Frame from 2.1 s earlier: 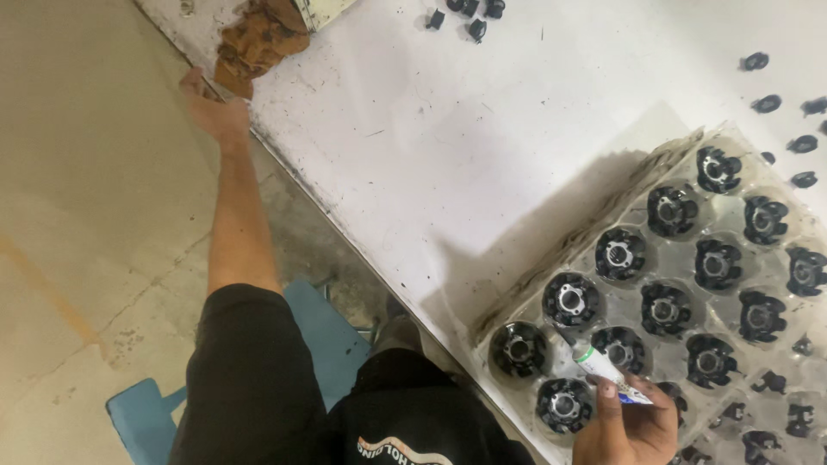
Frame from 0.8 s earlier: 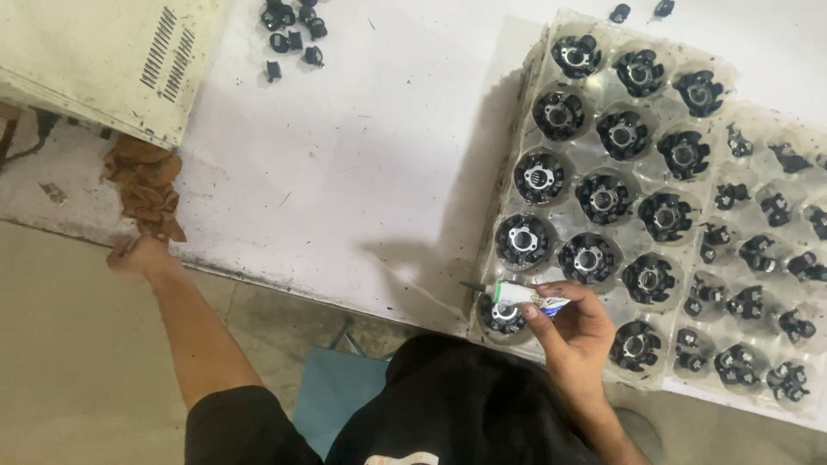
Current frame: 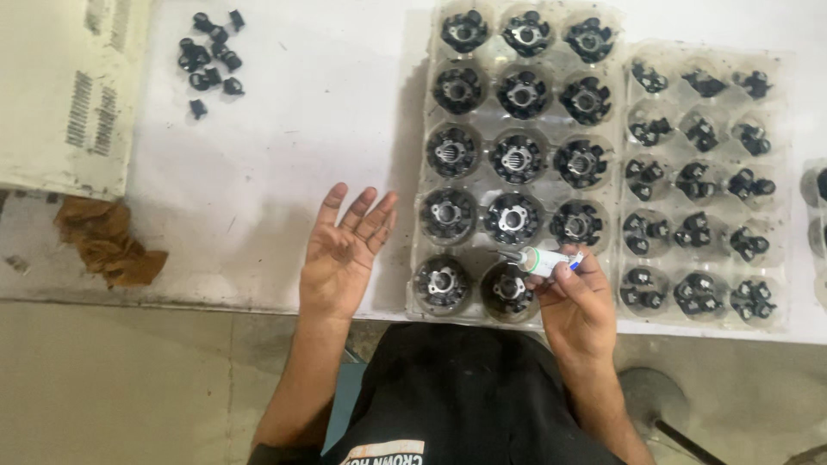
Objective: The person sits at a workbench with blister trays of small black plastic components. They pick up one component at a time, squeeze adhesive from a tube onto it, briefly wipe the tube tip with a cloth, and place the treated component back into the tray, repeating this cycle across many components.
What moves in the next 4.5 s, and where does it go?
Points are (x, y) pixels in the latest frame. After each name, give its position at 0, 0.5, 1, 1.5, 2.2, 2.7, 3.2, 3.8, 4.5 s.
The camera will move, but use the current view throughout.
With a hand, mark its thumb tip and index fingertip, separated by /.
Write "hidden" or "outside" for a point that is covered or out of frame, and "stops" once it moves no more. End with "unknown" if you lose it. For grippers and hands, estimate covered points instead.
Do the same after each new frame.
white and blue adhesive tube: (543, 262) (681, 319) (779, 340) (807, 339) outside outside outside outside outside
small black plastic component: hidden hidden hidden (634, 133) (713, 145) outside outside outside outside
left hand: (342, 233)/(340, 187) (560, 264)/(562, 224) (627, 141)/(639, 122) (607, 148)/(601, 131) (683, 163)/(695, 135) (813, 312)/outside (822, 326)/outside (804, 324)/outside outside
right hand: (566, 270)/(567, 251) (705, 336)/(709, 318) (802, 355)/(806, 338) (826, 355)/outside outside outside outside outside outside

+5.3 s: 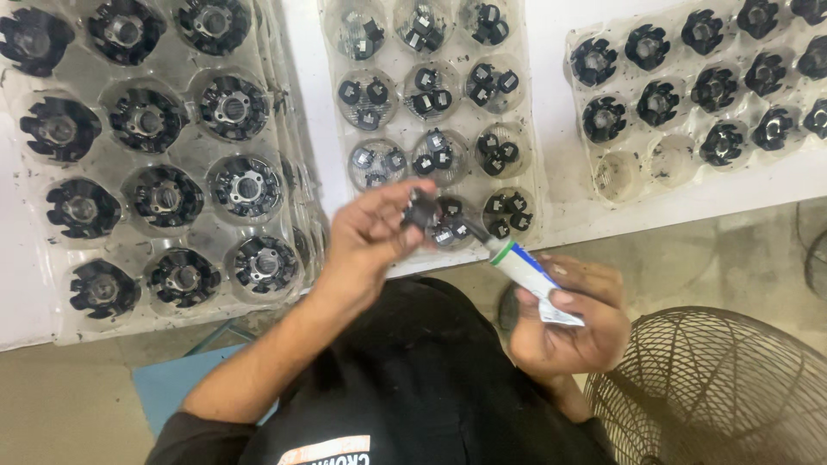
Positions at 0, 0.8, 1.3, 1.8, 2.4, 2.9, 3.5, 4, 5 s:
white and blue adhesive tube: (527, 273) (542, 257) (545, 266) (535, 249) (399, 340) (329, 367) (310, 371) (324, 365) (327, 355)
small black plastic component: (421, 212) (340, 26) hidden hidden (338, 15) stops
small black plastic component: (362, 48) (362, 48) (365, 35) (326, 84) (199, 340) (134, 374) (123, 360) (153, 358) (214, 333)
left hand: (414, 224)/(417, 183) (336, 33)/(338, 8) (378, 47)/(346, 34) (345, 100)/(341, 72) (293, 312)/(273, 269) (241, 338)/(223, 291) (238, 334)/(210, 284) (239, 345)/(236, 292) (229, 333)/(269, 289)
right hand: (526, 277)/(562, 291) (543, 273)/(579, 272) (543, 280)/(579, 279) (539, 271)/(569, 254) (400, 355)/(438, 354) (327, 371)/(359, 387) (303, 379)/(335, 397) (315, 378)/(357, 392) (324, 360)/(357, 376)

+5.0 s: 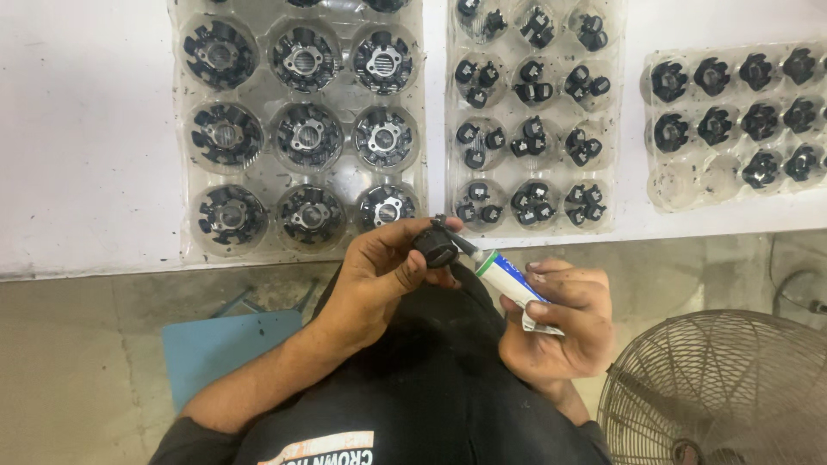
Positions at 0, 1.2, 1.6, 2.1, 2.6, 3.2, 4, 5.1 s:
white and blue adhesive tube: (510, 283) (673, 187) (671, 179) (665, 175) (675, 205) (673, 221) (674, 235) (689, 221)
small black plastic component: (437, 244) (435, 41) (448, 36) (469, 29) stops
small black plastic component: (492, 22) (492, 22) (485, 30) (551, 48) (605, 147) (620, 171) (612, 178) (631, 189)
left hand: (418, 255)/(441, 225) (452, 47)/(432, 43) (467, 26)/(470, 23) (522, 80)/(502, 65) (570, 178)/(569, 139) (579, 198)/(588, 150) (581, 208)/(586, 156) (601, 206)/(606, 178)
right hand: (507, 287)/(542, 302) (672, 198)/(708, 193) (668, 192)/(704, 185) (665, 192)/(694, 175) (671, 213)/(716, 207) (661, 226)/(712, 231) (659, 245)/(710, 247) (677, 225)/(727, 230)

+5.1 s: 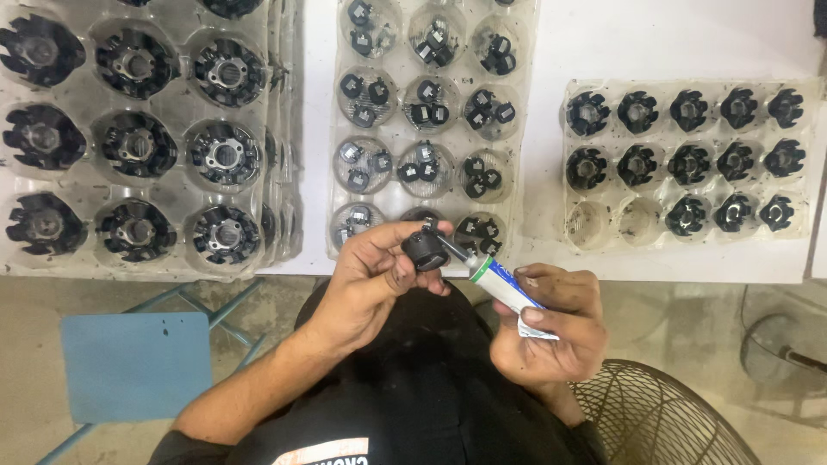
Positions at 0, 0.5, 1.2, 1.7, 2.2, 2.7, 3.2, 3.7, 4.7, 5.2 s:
white and blue adhesive tube: (505, 287) (568, 258) (555, 243) (567, 241) (553, 280) (547, 284) (545, 289) (549, 284) (545, 282) (585, 270)
small black plastic component: (425, 248) (355, 23) (386, 31) stops
small black plastic component: (419, 114) (419, 114) (419, 114) (419, 115) (466, 209) (468, 217) (467, 217) (468, 217) (477, 237) (412, 116)
left hand: (410, 260)/(436, 226) (362, 43)/(340, 10) (404, 82)/(405, 65) (418, 132)/(408, 106) (463, 228)/(467, 182) (454, 236)/(477, 181) (456, 242)/(480, 183) (466, 244)/(478, 188) (460, 252)/(480, 216) (418, 129)/(403, 109)
right hand: (497, 288)/(536, 303) (564, 267)/(597, 282) (551, 253)/(583, 259) (561, 251)/(600, 253) (550, 286)/(593, 295) (536, 286)/(586, 302) (536, 295)/(580, 309) (544, 292)/(589, 307) (542, 284)/(583, 302) (580, 279)/(620, 294)

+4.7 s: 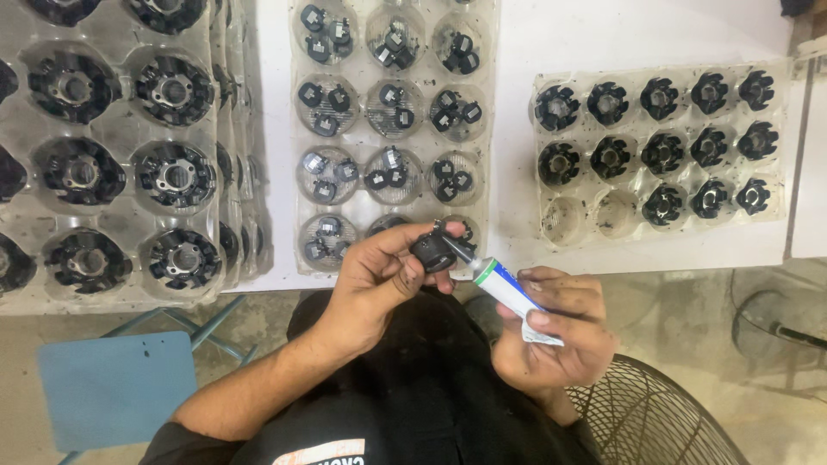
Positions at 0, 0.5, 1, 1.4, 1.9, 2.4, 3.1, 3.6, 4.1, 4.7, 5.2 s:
white and blue adhesive tube: (508, 291) (549, 275) (557, 269) (560, 266) (528, 280) (513, 286) (513, 293) (526, 276) (527, 286) (520, 273) (555, 266)
small black plastic component: (434, 249) (378, 120) stops
small black plastic component: (403, 119) (403, 119) (403, 119) (414, 118) (431, 200) (441, 220) (439, 219) (450, 224) (460, 241) (450, 223) (406, 110)
left hand: (419, 265)/(440, 225) (386, 133)/(369, 113) (389, 133)/(377, 105) (405, 115)/(408, 112) (425, 222)/(404, 178) (430, 243)/(445, 190) (431, 245)/(441, 191) (445, 250)/(453, 202) (446, 265)/(459, 219) (421, 243)/(451, 217) (402, 128)/(397, 102)
right hand: (505, 292)/(546, 310) (544, 285)/(585, 298) (549, 275)/(589, 287) (556, 275)/(595, 287) (523, 285)/(569, 290) (506, 284)/(545, 305) (509, 305)/(542, 315) (520, 283)/(564, 294) (521, 285)/(562, 307) (517, 275)/(558, 290) (550, 273)/(590, 287)

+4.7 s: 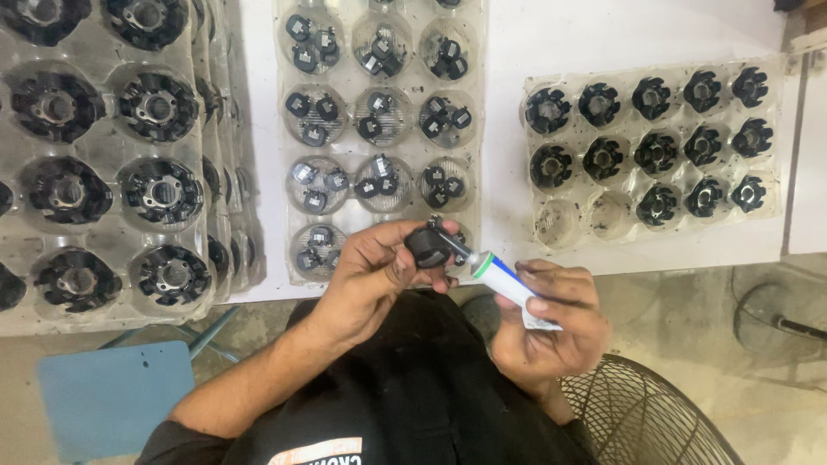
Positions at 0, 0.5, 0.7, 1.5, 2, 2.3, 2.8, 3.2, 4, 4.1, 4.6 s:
white and blue adhesive tube: (508, 284) (543, 275) (539, 273) (550, 269) (548, 253) (544, 306) (538, 311) (532, 309) (552, 302) (559, 305) (539, 297)
small black plastic component: (428, 244) (392, 119) stops
small black plastic component: (382, 39) (382, 39) (382, 39) (384, 26) (457, 112) (482, 226) (451, 278) (455, 262) (472, 254) (474, 257) (471, 262)
left hand: (408, 256)/(438, 228) (393, 134)/(386, 109) (393, 137)/(398, 115) (397, 50)/(367, 31) (436, 146)/(447, 101) (456, 236)/(466, 184) (445, 264)/(461, 207) (447, 262)/(463, 202) (463, 266)/(472, 208) (464, 269)/(478, 217) (453, 268)/(471, 224)
right hand: (505, 285)/(546, 301) (538, 282)/(579, 296) (536, 282)/(576, 294) (546, 279)/(583, 291) (541, 269)/(584, 266) (534, 309)/(581, 327) (525, 316)/(575, 337) (521, 311)/(569, 335) (543, 302)/(590, 329) (551, 303)/(598, 330) (534, 299)/(579, 321)

